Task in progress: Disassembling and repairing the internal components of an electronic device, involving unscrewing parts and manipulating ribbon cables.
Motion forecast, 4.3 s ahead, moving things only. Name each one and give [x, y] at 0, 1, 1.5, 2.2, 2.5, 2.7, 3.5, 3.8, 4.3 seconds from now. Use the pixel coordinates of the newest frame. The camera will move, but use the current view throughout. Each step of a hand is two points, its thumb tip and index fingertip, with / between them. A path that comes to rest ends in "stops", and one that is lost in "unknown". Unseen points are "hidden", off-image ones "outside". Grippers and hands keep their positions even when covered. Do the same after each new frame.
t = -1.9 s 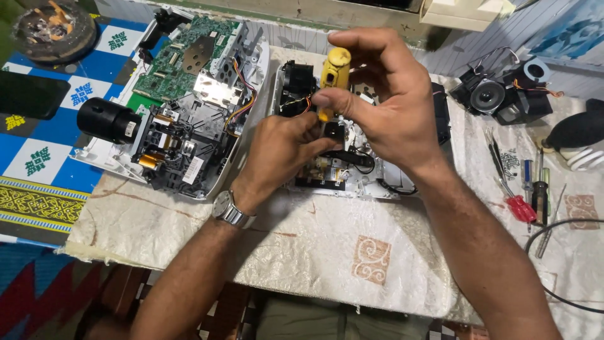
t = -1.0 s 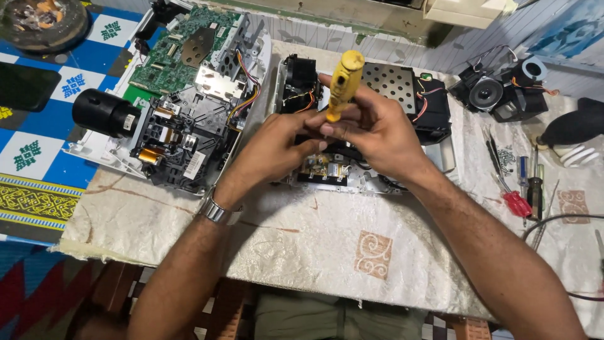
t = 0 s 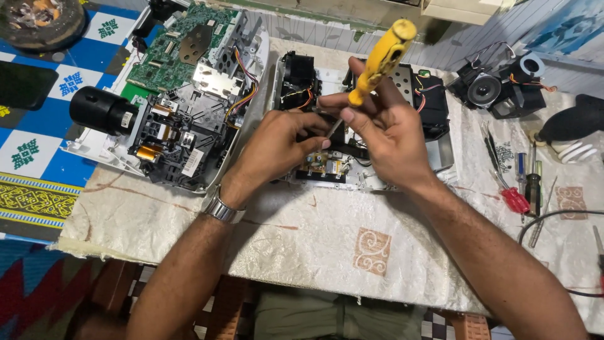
yellow-handled screwdriver: [361, 91] outside outside [462, 152] [452, 209] stops
left hand: [328, 146]/[332, 130] [507, 151]/[509, 154] [481, 143]/[486, 151] [282, 165]/[282, 152] [297, 117]/[299, 110] [301, 90]/[302, 85] [296, 108]/[299, 81] [285, 109]/[299, 78] [281, 106]/[297, 79]
right hand: [345, 113]/[356, 59] outside [584, 135]/outside [466, 172]/[459, 163] [466, 173]/[452, 162] [467, 172]/[453, 159] [456, 163]/[452, 159] [455, 170]/[452, 157] [459, 175]/[453, 160]

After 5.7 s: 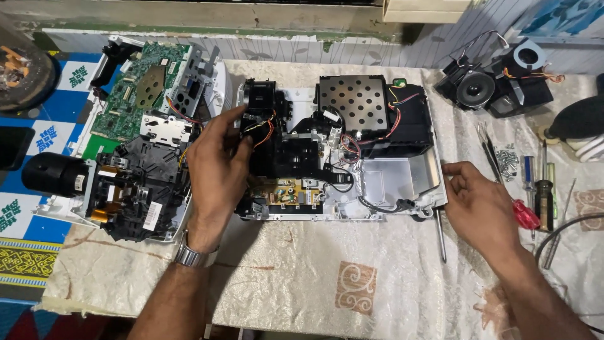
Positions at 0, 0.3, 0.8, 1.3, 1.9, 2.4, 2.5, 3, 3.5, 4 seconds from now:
left hand: [249, 140]/[242, 107] [252, 140]/[242, 109] [244, 137]/[243, 110] [239, 136]/[240, 111] [237, 140]/[241, 116] [228, 142]/[240, 110] [225, 142]/[240, 110] [229, 156]/[241, 116] [221, 173]/[238, 158] [241, 179]/[237, 170]
right hand: [445, 185]/[442, 172] [444, 184]/[442, 173] [447, 174]/[446, 172] [392, 193]/[394, 180] [344, 192]/[346, 178] [341, 192]/[350, 180] [342, 191]/[349, 180] [342, 195]/[353, 190] [259, 174]/[254, 172] [249, 169]/[248, 169]

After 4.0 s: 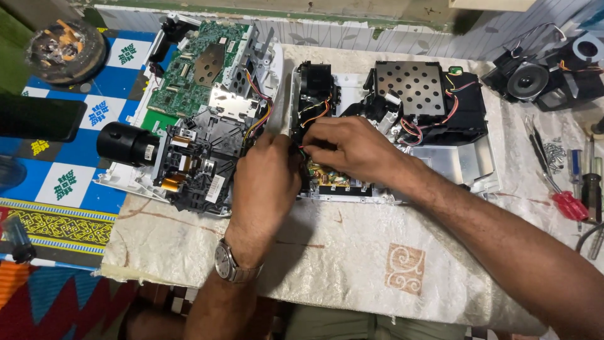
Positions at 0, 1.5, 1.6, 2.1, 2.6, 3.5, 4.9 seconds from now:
small blue-handled screwdriver: [576, 170] [576, 170] [576, 170] [576, 170] [576, 170] [576, 170] [364, 173]
left hand: [296, 158]/[290, 150] [293, 154]/[282, 147] [293, 152]/[281, 147] [287, 149]/[275, 144] [280, 146]/[273, 142] [281, 147]/[275, 144] [293, 156]/[298, 145]
right hand: [308, 148]/[306, 149] [602, 168]/[597, 167] outside outside outside [593, 195]/[583, 198] [337, 176]/[340, 165]

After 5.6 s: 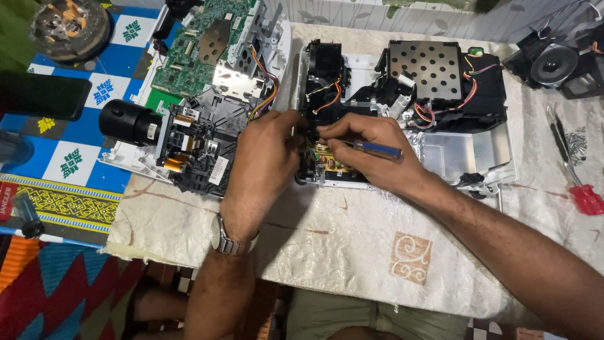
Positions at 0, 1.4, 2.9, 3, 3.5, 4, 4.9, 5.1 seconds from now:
small blue-handled screwdriver: [368, 147] [362, 152] [365, 138] [365, 135] [339, 140] [380, 111] [367, 139] [356, 147]
left hand: [298, 139]/[308, 131] [298, 136]/[309, 130] [299, 135]/[310, 132] [299, 137]/[310, 134] [299, 137]/[307, 133] [301, 136]/[313, 128] [306, 127]/[302, 128] [307, 127]/[303, 127]
right hand: [331, 143]/[322, 137] [330, 143]/[322, 141] [327, 135]/[319, 131] [327, 134]/[319, 130] [320, 140]/[310, 136] [339, 127]/[329, 121] [326, 138]/[327, 134] [323, 143]/[323, 139]

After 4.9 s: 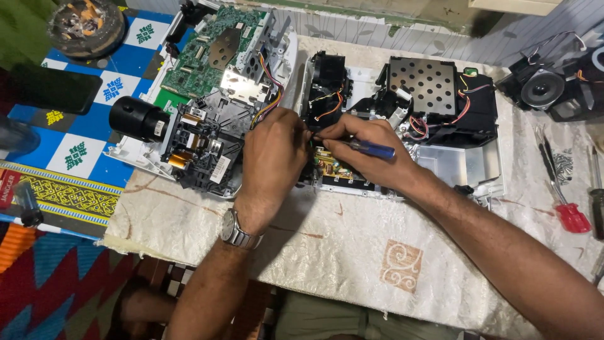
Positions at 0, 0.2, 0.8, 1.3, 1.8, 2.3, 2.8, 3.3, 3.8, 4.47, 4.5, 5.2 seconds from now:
small blue-handled screwdriver: [364, 147] [354, 154] [361, 150] [364, 145] [365, 140] [356, 139] [336, 120] [332, 139] [343, 174] [350, 160] [347, 161] [328, 165]
left hand: [307, 133]/[303, 134] [307, 133]/[303, 133] [307, 133]/[305, 133] [308, 134]/[305, 134] [307, 134]/[305, 133] [306, 135]/[305, 134] [306, 135]/[304, 134] [303, 137]/[308, 135] [301, 140]/[310, 138] [290, 145]/[305, 139] [290, 146]/[305, 139] [296, 141]/[303, 137]
right hand: [326, 144]/[326, 140] [322, 149]/[322, 145] [325, 148]/[323, 143] [328, 143]/[325, 141] [326, 145]/[324, 142] [321, 144]/[322, 142] [316, 141]/[318, 140] [312, 145]/[316, 143] [316, 159]/[323, 155] [328, 142]/[320, 137] [326, 141]/[319, 135] [313, 146]/[312, 136]

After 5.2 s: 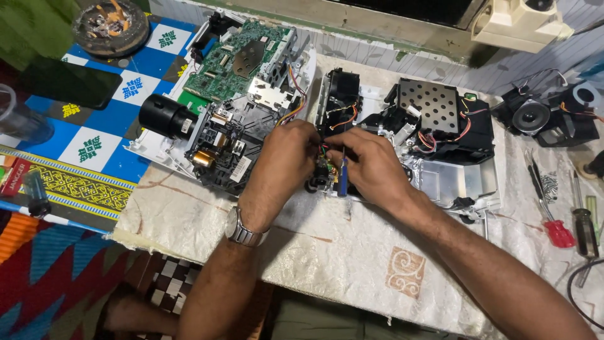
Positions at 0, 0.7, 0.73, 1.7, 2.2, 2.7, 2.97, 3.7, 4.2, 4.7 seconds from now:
small blue-handled screwdriver: [343, 173] [354, 165] [355, 164] [349, 163] [350, 164] [404, 146] [393, 142] [357, 113] [342, 125] [357, 92]
right hand: [330, 155]/[329, 146] [331, 147]/[331, 146] [330, 148]/[331, 146] [328, 144]/[325, 142] [324, 151]/[330, 142] [361, 137]/[348, 124] [349, 146]/[338, 142] [329, 137]/[329, 142] [323, 142]/[328, 145] [349, 116]/[340, 131]

